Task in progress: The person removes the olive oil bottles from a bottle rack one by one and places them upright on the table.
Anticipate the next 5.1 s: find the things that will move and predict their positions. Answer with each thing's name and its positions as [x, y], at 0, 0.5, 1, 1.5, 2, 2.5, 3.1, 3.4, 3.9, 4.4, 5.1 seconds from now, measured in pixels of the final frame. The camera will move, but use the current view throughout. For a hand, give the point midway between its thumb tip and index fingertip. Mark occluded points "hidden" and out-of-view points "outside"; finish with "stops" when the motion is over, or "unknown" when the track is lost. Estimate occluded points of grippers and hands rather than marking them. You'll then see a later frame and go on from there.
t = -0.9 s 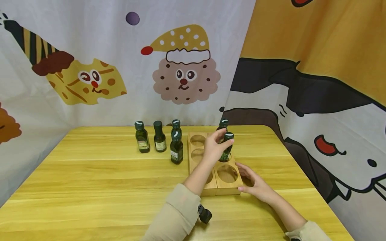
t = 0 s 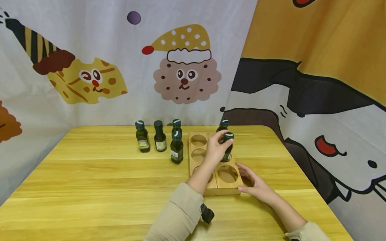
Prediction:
small green olive oil bottle: [227, 148] [226, 146] [226, 145] [221, 143] [203, 143] [183, 145] [162, 139] [158, 134] [158, 136] [159, 144] [160, 150]
left hand: [233, 135] [232, 131] [234, 128] [228, 125] [209, 126] [187, 128] [163, 121] [158, 116] [158, 119] [160, 128] [161, 136]

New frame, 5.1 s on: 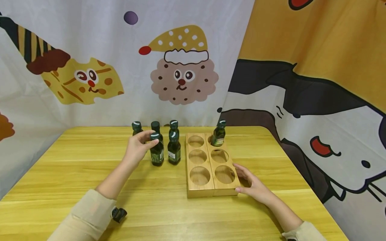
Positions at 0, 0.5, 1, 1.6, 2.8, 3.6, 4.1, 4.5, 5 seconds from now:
left hand: [158, 136] [157, 135] [168, 125] [201, 130] [220, 121] [224, 121] [224, 121] [220, 120] [217, 116]

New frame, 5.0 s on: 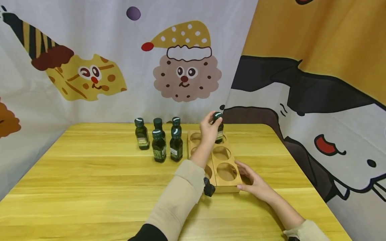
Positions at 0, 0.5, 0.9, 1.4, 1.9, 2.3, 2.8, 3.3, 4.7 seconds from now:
small green olive oil bottle: [218, 129] [220, 123] [220, 121] [215, 122] [203, 128] [187, 132] [161, 131] [146, 130] [137, 140]
left hand: [220, 114] [223, 108] [225, 104] [220, 103] [207, 108] [190, 111] [161, 108] [145, 109] [134, 122]

